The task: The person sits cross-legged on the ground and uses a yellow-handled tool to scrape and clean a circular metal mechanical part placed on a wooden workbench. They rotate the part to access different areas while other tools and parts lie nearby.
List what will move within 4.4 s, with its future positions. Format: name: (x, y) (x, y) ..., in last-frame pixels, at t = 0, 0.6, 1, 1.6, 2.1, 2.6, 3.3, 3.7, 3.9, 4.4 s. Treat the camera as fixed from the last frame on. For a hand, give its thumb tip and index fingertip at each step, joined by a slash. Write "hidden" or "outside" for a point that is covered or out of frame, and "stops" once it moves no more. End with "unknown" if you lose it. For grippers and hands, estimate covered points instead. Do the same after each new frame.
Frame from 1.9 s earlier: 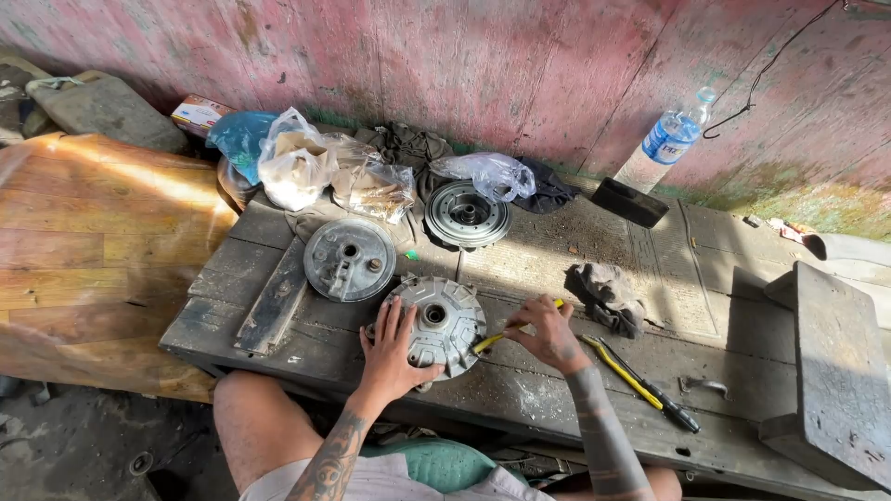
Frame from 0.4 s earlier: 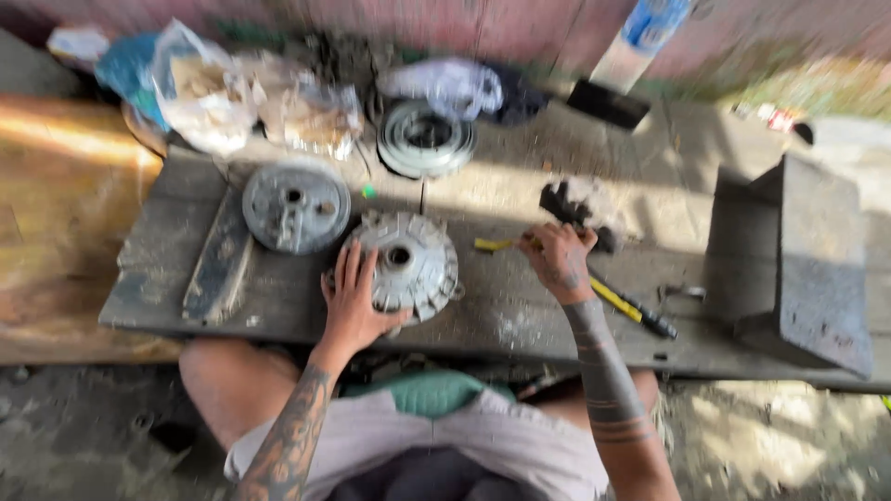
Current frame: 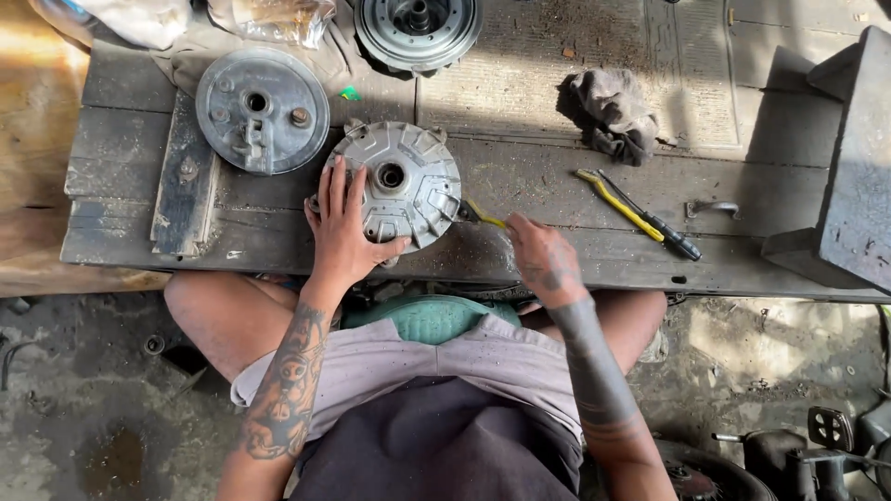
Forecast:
yellow-handled wire brush: (512, 230) (511, 233) (505, 269) (480, 264) (529, 245) (559, 254) (600, 254) (553, 259) (554, 258) (553, 204)
right hand: (509, 231)/(509, 235) (512, 238)/(512, 233) (508, 280)/(499, 266) (480, 273)/(470, 266) (534, 252)/(522, 252) (566, 261)/(553, 253) (606, 266)/(604, 260) (568, 260)/(558, 256) (563, 269)/(557, 262) (552, 213)/(546, 205)

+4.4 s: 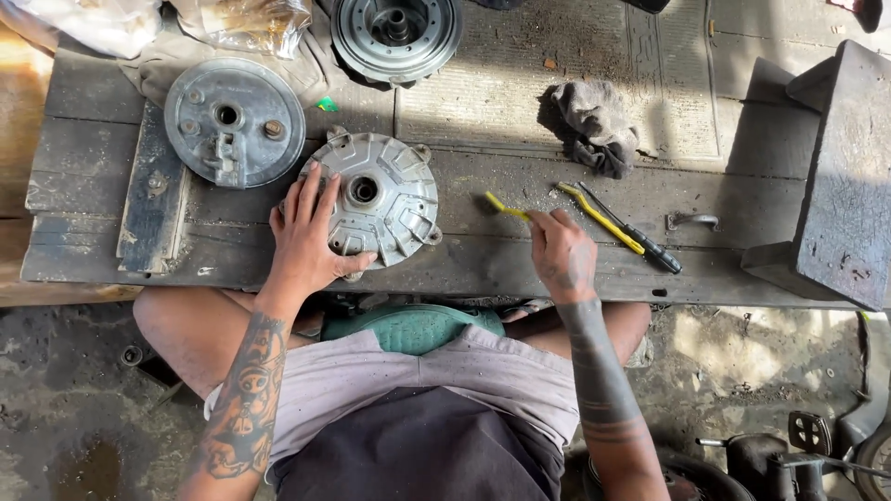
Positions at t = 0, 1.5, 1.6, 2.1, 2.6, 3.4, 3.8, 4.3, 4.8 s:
yellow-handled wire brush: (533, 218) (529, 242) (569, 210) (525, 205) (531, 178) (539, 274) (605, 271) (593, 207) (593, 211)
right hand: (533, 228)/(527, 219) (530, 242)/(525, 238) (572, 222)/(567, 218) (524, 211)/(520, 204) (525, 186)/(515, 179) (546, 277)/(535, 269) (600, 270)/(594, 262) (591, 209)/(590, 202) (597, 215)/(593, 210)

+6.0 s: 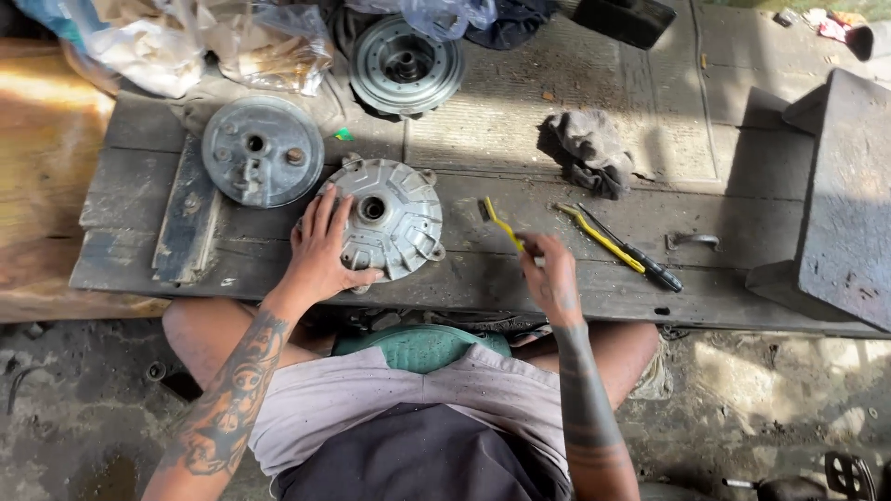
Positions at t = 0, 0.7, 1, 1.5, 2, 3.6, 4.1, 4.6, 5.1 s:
ribbed round silver motor cover: (373, 220) (401, 234) stops
yellow-handled wire brush: (518, 244) (498, 254) (538, 248) (542, 197) (519, 210) (527, 204) (525, 212) (515, 225) (516, 223)
left hand: (378, 280)/(350, 199) (383, 287)/(385, 205) (380, 277)/(400, 203) (446, 269)/(397, 206) (444, 272)/(398, 206) (457, 417)/(458, 358) unknown
right hand: (523, 254)/(518, 236) (504, 264)/(498, 244) (544, 254)/(536, 239) (536, 201)/(536, 196) (510, 216)/(510, 212) (508, 207)/(513, 208) (504, 221)/(512, 222) (501, 229)/(505, 228) (501, 229)/(503, 226)

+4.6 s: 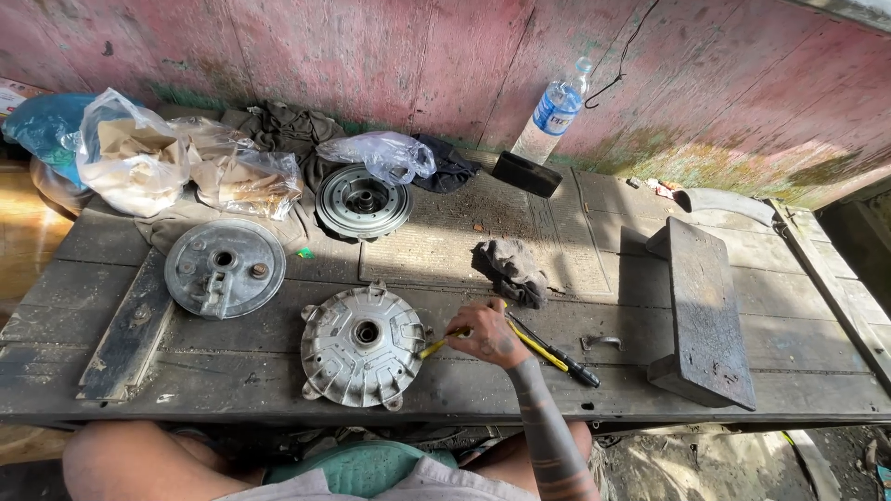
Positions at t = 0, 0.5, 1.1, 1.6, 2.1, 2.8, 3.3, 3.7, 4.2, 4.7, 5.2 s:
yellow-handled wire brush: (461, 333) (461, 332) (468, 315) (484, 328) (461, 334) (472, 323) (463, 313) (456, 309) (460, 319) (466, 336) (449, 325)
right hand: (449, 336)/(452, 336) (449, 337)/(451, 335) (455, 329)/(461, 326) (464, 331)/(469, 329) (447, 343)/(451, 334) (454, 327)/(457, 324) (447, 313)/(449, 312) (439, 306)/(440, 307) (441, 316)/(445, 316) (473, 327)/(469, 327) (437, 322)/(436, 318)

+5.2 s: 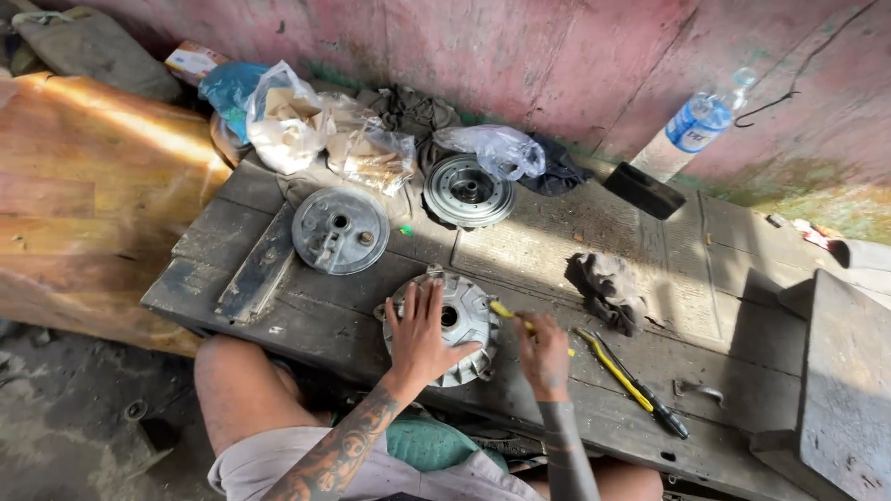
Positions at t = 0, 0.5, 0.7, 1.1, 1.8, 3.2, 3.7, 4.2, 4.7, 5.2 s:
yellow-handled wire brush: (530, 327) (537, 330) (533, 334) (522, 341) (511, 342) (497, 346) (511, 365) (531, 325) (526, 299) (538, 283)
left hand: (482, 350)/(440, 285) (472, 353)/(447, 293) (468, 349)/(450, 293) (463, 343)/(453, 292) (463, 339)/(453, 292) (467, 337)/(452, 296) (465, 340)/(456, 297) (468, 349)/(433, 294) stops
right hand: (519, 321)/(518, 317) (519, 320)/(521, 320) (517, 325)/(517, 325) (510, 331)/(509, 327) (511, 340)/(505, 324) (491, 339)/(487, 324) (509, 348)/(502, 335) (518, 322)/(514, 315) (508, 295)/(505, 287) (509, 289)/(508, 285)

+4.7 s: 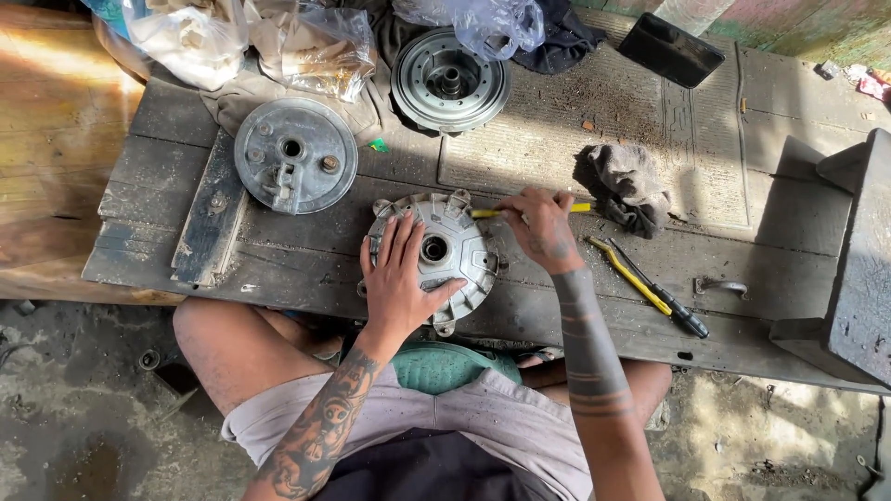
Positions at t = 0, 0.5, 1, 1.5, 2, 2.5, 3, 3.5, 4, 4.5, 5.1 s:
yellow-handled wire brush: (529, 210) (541, 188) (510, 212) (510, 218) (513, 247) (507, 258) (504, 258) (499, 258) (498, 262) (544, 295) (505, 302)
left hand: (465, 282)/(422, 224) (464, 282)/(422, 225) (462, 284)/(423, 225) (458, 290)/(426, 226) (449, 272)/(430, 221) (449, 262)/(434, 221) (446, 247)/(444, 221) stops
right hand: (507, 207)/(503, 199) (508, 199)/(507, 194) (485, 207)/(482, 204) (486, 211)/(482, 211) (493, 232)/(487, 232) (495, 249)/(486, 241) (498, 244)/(488, 242) (481, 258)/(486, 249) (496, 262)/(488, 254) (532, 283)/(520, 275) (502, 281)/(492, 270)

